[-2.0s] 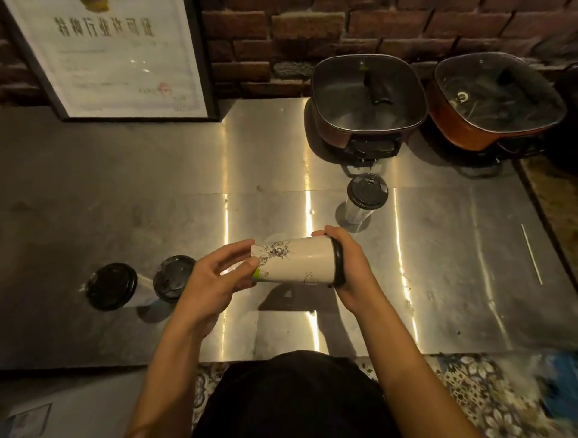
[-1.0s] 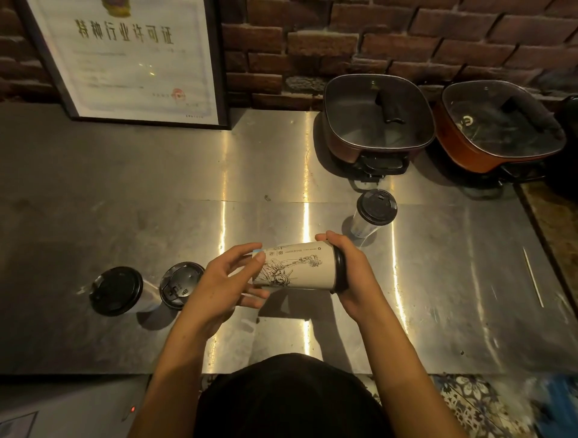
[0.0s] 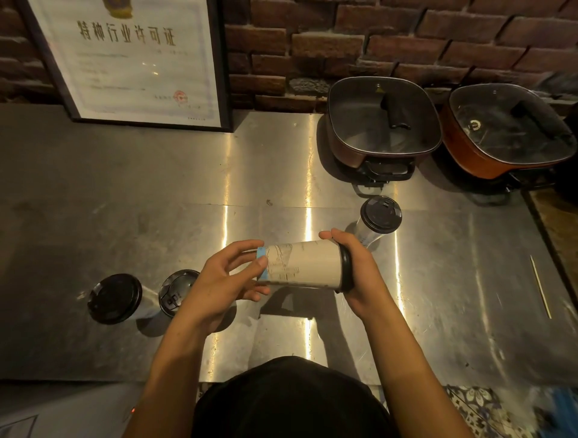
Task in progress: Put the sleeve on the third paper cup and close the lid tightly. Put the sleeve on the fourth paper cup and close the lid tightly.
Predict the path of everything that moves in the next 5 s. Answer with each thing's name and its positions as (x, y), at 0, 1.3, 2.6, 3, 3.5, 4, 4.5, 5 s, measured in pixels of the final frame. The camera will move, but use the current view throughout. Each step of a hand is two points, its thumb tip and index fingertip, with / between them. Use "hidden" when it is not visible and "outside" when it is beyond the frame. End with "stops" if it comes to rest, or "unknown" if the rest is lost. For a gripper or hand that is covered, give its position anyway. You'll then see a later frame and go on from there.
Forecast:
white paper cup with black lid: (304, 265) (309, 263) (305, 237) (215, 210) (146, 237) (150, 249) (136, 251) (136, 251)
left hand: (264, 262)/(265, 243) (268, 268)/(266, 239) (269, 213)/(265, 190) (183, 199)/(192, 193) (108, 234)/(117, 227) (113, 246)/(119, 236) (179, 163)/(187, 164) (372, 194)/(353, 188)
right hand: (331, 230)/(320, 236) (338, 230)/(325, 236) (338, 229)/(312, 231) (224, 200)/(221, 189) (135, 234)/(151, 229) (134, 245)/(152, 242) (203, 185)/(215, 177) (395, 195)/(420, 184)

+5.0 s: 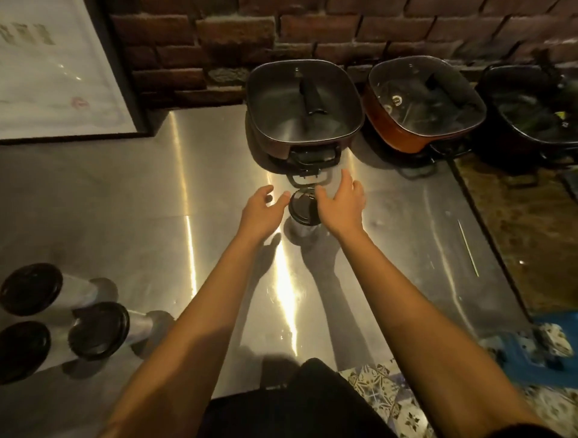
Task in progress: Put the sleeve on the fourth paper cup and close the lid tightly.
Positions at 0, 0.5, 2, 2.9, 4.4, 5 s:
white paper cup with black lid: (305, 211) (269, 235) (246, 302) (241, 300) (229, 295) (239, 289)
left hand: (289, 189)/(275, 184) (253, 230)/(250, 222) (225, 250)/(243, 277) (210, 252)/(230, 263) (197, 273)/(218, 277) (191, 277)/(202, 282)
right hand: (317, 186)/(342, 170) (286, 224)/(288, 218) (245, 259)/(231, 282) (227, 255)/(217, 275) (211, 307)/(212, 288) (243, 257)/(238, 260)

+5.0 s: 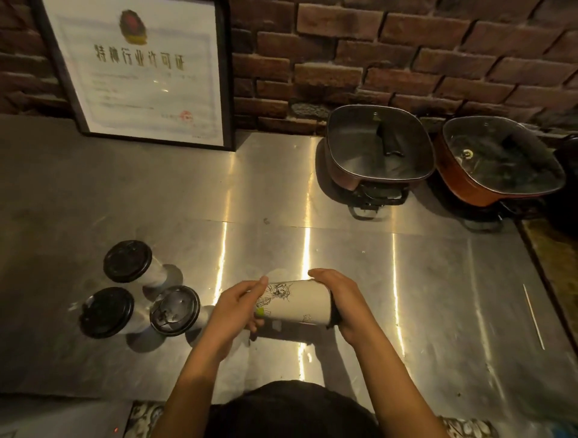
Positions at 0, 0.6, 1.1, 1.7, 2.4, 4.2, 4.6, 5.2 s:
white paper cup with black lid: (296, 303) (297, 297) (296, 292) (300, 290) (302, 289) (304, 289) (329, 284) (308, 256)
left hand: (265, 280)/(270, 287) (261, 283)/(267, 278) (264, 281)/(265, 273) (268, 279)/(269, 270) (268, 280)/(267, 269) (278, 292)/(272, 268) (356, 278)/(336, 240) (280, 218)/(282, 217)
right hand: (315, 272)/(307, 273) (317, 268)/(310, 269) (317, 266)/(309, 265) (324, 261)/(317, 260) (325, 261)/(318, 259) (329, 262)/(322, 263) (340, 273)/(316, 271) (335, 253)/(313, 252)

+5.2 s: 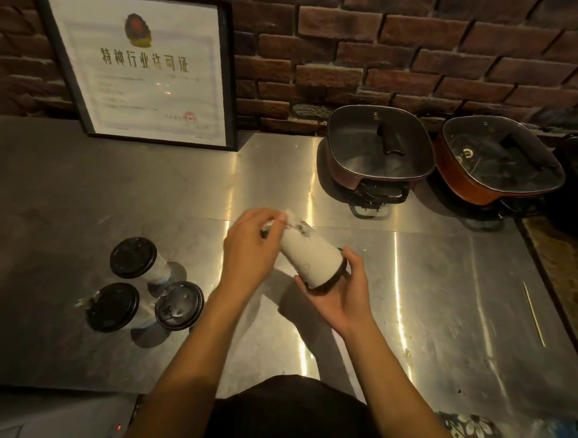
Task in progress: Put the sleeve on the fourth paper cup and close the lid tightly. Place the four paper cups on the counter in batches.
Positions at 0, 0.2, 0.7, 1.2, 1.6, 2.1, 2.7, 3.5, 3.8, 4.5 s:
white paper cup with black lid: (122, 308) (122, 308) (122, 308) (122, 308) (122, 308) (122, 308) (125, 309) (183, 323) (277, 416) outside
white paper cup with black lid: (182, 306) (182, 306) (182, 306) (182, 306) (182, 306) (182, 306) (178, 309) (237, 348) outside hidden
white paper cup with black lid: (310, 252) (269, 239) (215, 242) (209, 257) (203, 255) (203, 258) (203, 258) (203, 258) (203, 258) hidden
left hand: (283, 214)/(284, 214) (241, 226)/(233, 211) (190, 246)/(188, 240) (181, 260)/(176, 258) (156, 257)/(153, 251) (106, 368)/(78, 337) (133, 331)/(110, 298) (191, 356)/(184, 315) outside/(284, 384) outside
right hand: (336, 248)/(315, 248) (292, 230)/(292, 228) (214, 235)/(215, 234) (204, 248)/(215, 249) (209, 250)/(221, 249) (195, 341)/(224, 302) (150, 326)/(202, 296) (211, 352)/(253, 337) outside outside

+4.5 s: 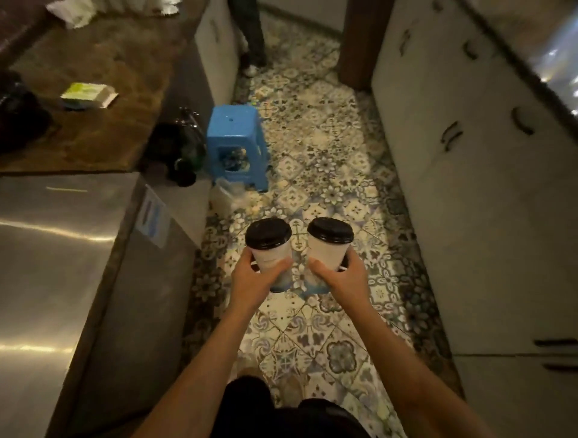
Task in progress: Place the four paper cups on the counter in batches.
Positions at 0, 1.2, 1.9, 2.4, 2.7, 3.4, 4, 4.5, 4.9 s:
white paper cup with black lid: (271, 250) (569, 139) outside outside outside outside stops
white paper cup with black lid: (327, 250) outside outside outside outside outside stops
left hand: (291, 261)/(271, 244) outside/(571, 137) outside outside outside outside outside outside unknown
right hand: (311, 262)/(328, 245) outside outside outside outside outside outside outside outside

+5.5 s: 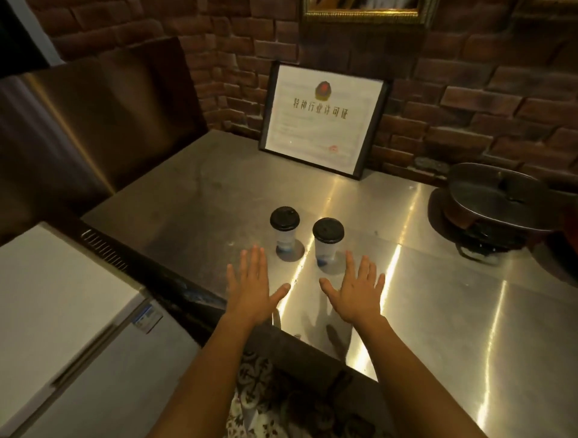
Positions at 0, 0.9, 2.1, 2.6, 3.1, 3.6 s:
white paper cup with black lid: (327, 239) (327, 226) hidden hidden hidden hidden
left hand: (289, 280)/(260, 247) (298, 233)/(277, 221) unknown
right hand: (322, 275)/(350, 249) (308, 230)/(328, 225) unknown

